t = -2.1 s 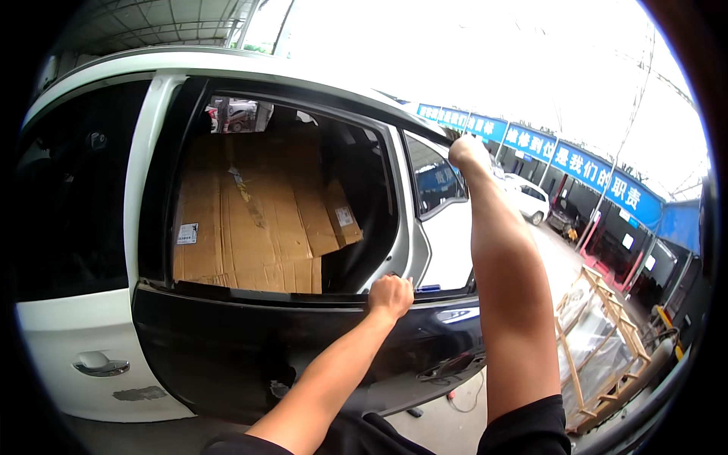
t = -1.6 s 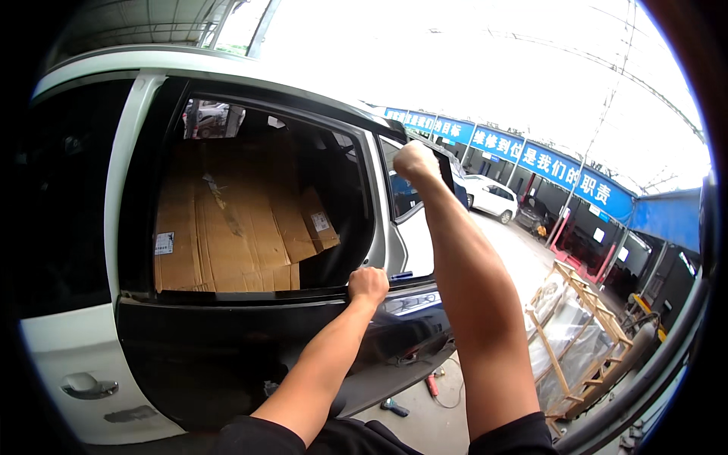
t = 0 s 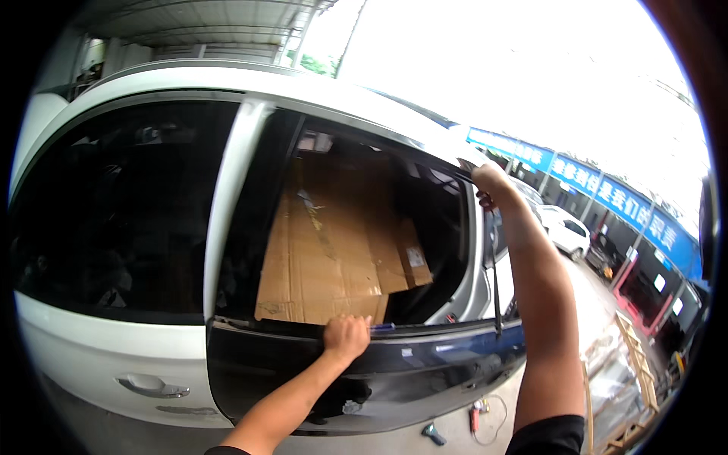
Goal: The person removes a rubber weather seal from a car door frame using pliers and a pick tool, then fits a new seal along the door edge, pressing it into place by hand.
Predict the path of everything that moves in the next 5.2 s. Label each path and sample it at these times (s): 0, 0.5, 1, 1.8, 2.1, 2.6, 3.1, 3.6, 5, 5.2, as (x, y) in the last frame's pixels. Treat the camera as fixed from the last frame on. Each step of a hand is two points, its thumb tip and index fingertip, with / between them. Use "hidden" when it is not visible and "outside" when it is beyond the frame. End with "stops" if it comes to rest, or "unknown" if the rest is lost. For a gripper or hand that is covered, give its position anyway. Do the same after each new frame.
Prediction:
black car door: (381, 355) (387, 361) (397, 378) (400, 401) (402, 405) (402, 402) (389, 390) (388, 370) (373, 374) (370, 375)
rubber weather seal with chrome trim: (478, 176) (478, 174) (492, 180) (516, 190) (508, 186) (472, 169) (493, 177) (467, 166) (473, 171) (479, 172)
blue-handled pick tool: (379, 328) (390, 339) (399, 351) (409, 369) (407, 376) (410, 377) (398, 360) (393, 343) (383, 342) (383, 342)
left hand: (369, 320)/(357, 328) (384, 329)/(371, 334) (391, 339)/(377, 343) (401, 355)/(387, 358) (401, 362)/(385, 363) (403, 366)/(388, 365) (390, 349)/(373, 350) (384, 331)/(369, 335) (374, 328)/(362, 335) (376, 329)/(362, 336)
right hand: (474, 176)/(474, 185) (473, 169)/(487, 177) (487, 170)/(498, 190) (523, 195)/(526, 198) (499, 176)/(522, 173) (315, 124)/(331, 116) (297, 114)/(315, 109) (283, 112)/(303, 108) (290, 108)/(300, 104) (292, 109)/(301, 107)

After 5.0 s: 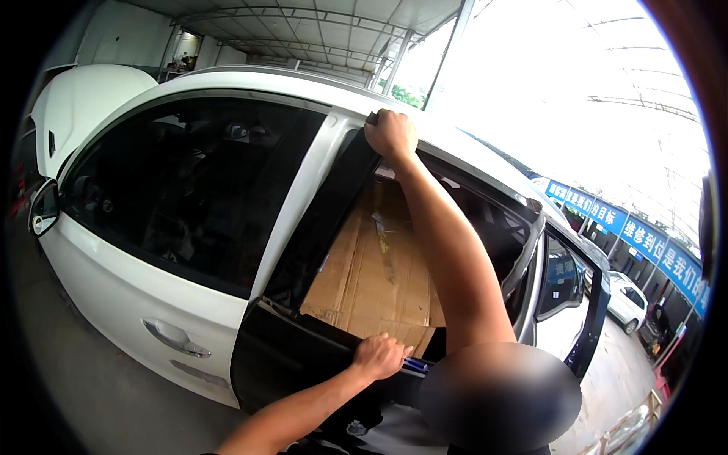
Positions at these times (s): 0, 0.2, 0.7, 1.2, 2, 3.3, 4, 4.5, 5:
black car door: (392, 392) (390, 393) (399, 399) (403, 400) (405, 400) (373, 440) (386, 429) (409, 430) (429, 435)
rubber weather seal with chrome trim: (532, 208) (537, 210) (545, 216) (548, 209) (544, 207) (566, 227) stops
blue-handled pick tool: (413, 364) (413, 363) (411, 369) (412, 369) (427, 379) (440, 406) (426, 405) (410, 390) (380, 375)
left hand: (409, 348)/(395, 352) (410, 349)/(395, 354) (408, 354)/(395, 359) (410, 356)/(395, 359) (424, 365)/(408, 366) (431, 391)/(418, 392) (420, 392)/(405, 391) (405, 379)/(396, 381) (397, 367)/(380, 372)
right hand: (370, 126)/(380, 124) (372, 127)/(380, 127) (381, 141)/(391, 136) (550, 194)/(556, 214) (551, 214)/(558, 220) (582, 244)/(589, 241) (592, 218)/(587, 236) (530, 291)/(527, 301) (459, 415)/(468, 413)

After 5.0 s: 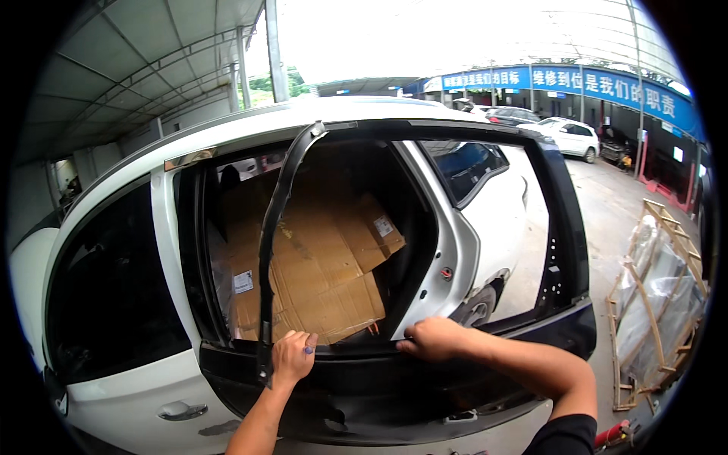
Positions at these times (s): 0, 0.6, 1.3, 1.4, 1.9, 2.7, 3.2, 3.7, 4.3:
black car door: (392, 378) (395, 388) (422, 401) (419, 406) outside outside outside outside outside
rubber weather seal with chrome trim: (312, 131) (312, 131) (312, 131) (312, 131) (312, 131) (312, 131) (291, 117) (301, 88) (338, 71)
blue-handled pick tool: (308, 349) (389, 360) (486, 308) (487, 340) (517, 382) (519, 444) (497, 442) (392, 192) (351, 171)
left hand: (315, 335)/(308, 346) (385, 343)/(374, 348) (391, 366)/(379, 372) (386, 373)/(376, 378) (386, 396)/(373, 401) outside/(149, 409) (255, 126)/(236, 173) (247, 105)/(200, 103) (262, 60)/(234, 52)
right hand: (399, 349)/(416, 340) (397, 357)/(407, 354) (485, 318)/(495, 311) (488, 350)/(499, 342) (512, 390)/(523, 386) outside/(527, 451) (498, 454)/(508, 447) (401, 212)/(413, 205) (358, 189)/(363, 173)

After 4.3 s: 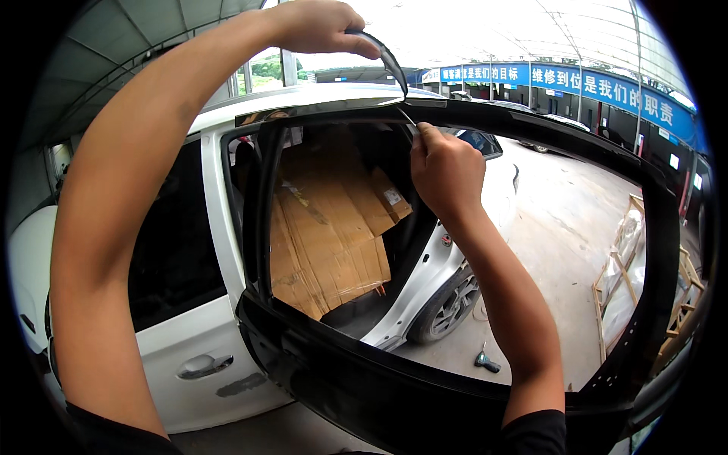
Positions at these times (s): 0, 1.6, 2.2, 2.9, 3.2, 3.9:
rubber weather seal with chrome trim: (392, 66) (389, 83) (395, 84) (400, 82) (404, 62) (414, 62)
blue-handled pick tool: (415, 126) (395, 134) (392, 138) (386, 138) (387, 141) (377, 135)
left hand: (379, 57)/(338, 43) (385, 84)/(370, 85) (404, 28)/(410, 49) (417, 37)/(417, 52) (425, 80)/(386, 108) (419, 77)/(392, 97)
right hand: (420, 135)/(420, 129) (384, 149)/(387, 141) (384, 144)/(386, 149) (384, 150)/(384, 154) (383, 152)/(387, 138) (380, 142)/(378, 136)

